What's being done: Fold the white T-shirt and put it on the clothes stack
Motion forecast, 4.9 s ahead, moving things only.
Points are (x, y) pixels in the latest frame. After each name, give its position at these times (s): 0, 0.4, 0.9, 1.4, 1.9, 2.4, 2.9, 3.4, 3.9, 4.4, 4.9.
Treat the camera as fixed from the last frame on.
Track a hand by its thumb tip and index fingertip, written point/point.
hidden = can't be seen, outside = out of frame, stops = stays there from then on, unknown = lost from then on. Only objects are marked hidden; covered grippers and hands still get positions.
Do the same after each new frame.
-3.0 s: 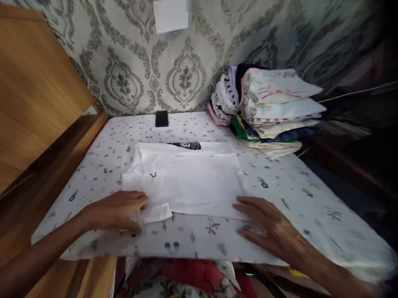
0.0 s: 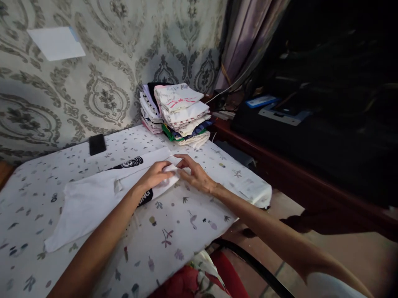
white T-shirt with black print: (119, 190) (120, 189) (119, 189) (118, 187) (127, 188) (128, 185) (124, 188) (126, 188) (125, 191) (116, 188) (118, 189)
left hand: (176, 172)/(175, 168) (171, 169)/(168, 166) (166, 171)/(169, 159) (153, 200)/(153, 185) (117, 194)/(110, 180) (83, 211)/(81, 196) (111, 191)/(111, 179) (96, 184)/(100, 175) (161, 152)/(164, 149) (125, 151)/(130, 147) (117, 164)/(119, 165)
right hand: (178, 172)/(172, 157) (186, 172)/(180, 173) (182, 173)/(187, 179) (159, 177)/(150, 171) (169, 187)/(162, 171) (169, 185)/(164, 170) (160, 184)/(158, 171) (175, 168)/(177, 162) (181, 177)/(183, 179) (143, 184)/(141, 184) (130, 203)/(126, 207)

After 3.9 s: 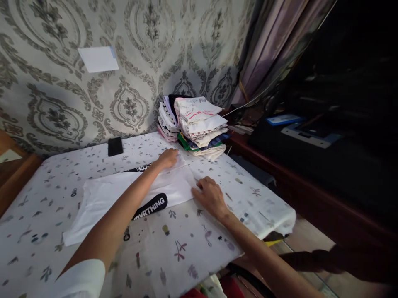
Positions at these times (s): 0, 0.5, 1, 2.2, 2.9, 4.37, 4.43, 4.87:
white T-shirt with black print: (138, 195) (133, 191) (132, 193) (138, 188) (107, 197) (109, 203) (110, 202) (110, 194)
left hand: (175, 160)/(179, 158) (143, 156)/(147, 153) (133, 168)/(135, 168) (144, 165)/(145, 163) (91, 168)/(97, 175) unknown
right hand: (196, 188)/(198, 190) (161, 190)/(158, 190) (144, 208)/(139, 212) (164, 190)/(172, 194) (95, 226)/(89, 230) (115, 180)/(114, 173) (114, 180)/(115, 172) (130, 178)/(134, 179)

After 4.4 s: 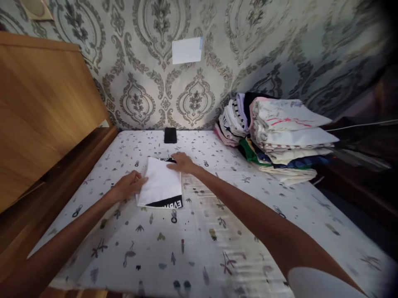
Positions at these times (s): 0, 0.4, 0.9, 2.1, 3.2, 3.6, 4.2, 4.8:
white T-shirt with black print: (161, 183) (167, 176) (174, 184) (177, 186) stops
right hand: (169, 165)/(170, 159) (186, 169)/(188, 171) (179, 173)/(178, 163) (163, 184)/(167, 169) (164, 182)/(170, 169) (159, 180)/(156, 171) (153, 184)/(150, 174) (160, 176)/(157, 165)

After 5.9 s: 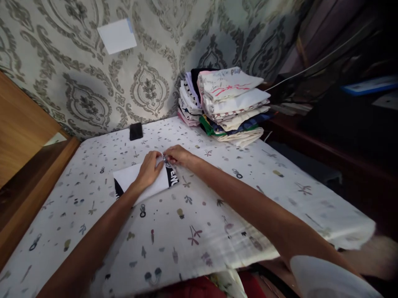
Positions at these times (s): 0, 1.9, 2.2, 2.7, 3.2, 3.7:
white T-shirt with black print: (146, 180) (136, 182) (149, 182) (183, 204) (243, 47) (225, 78)
left hand: (162, 161)/(162, 158) (135, 190)/(148, 179) (139, 181)/(141, 163) (174, 187)/(180, 163) (173, 175)/(178, 173) (173, 174)/(178, 173)
right hand: (164, 156)/(166, 158) (149, 192)/(145, 180) (157, 189)/(161, 172) (209, 195)/(193, 178) (252, 39)/(253, 33) (244, 70)/(251, 64)

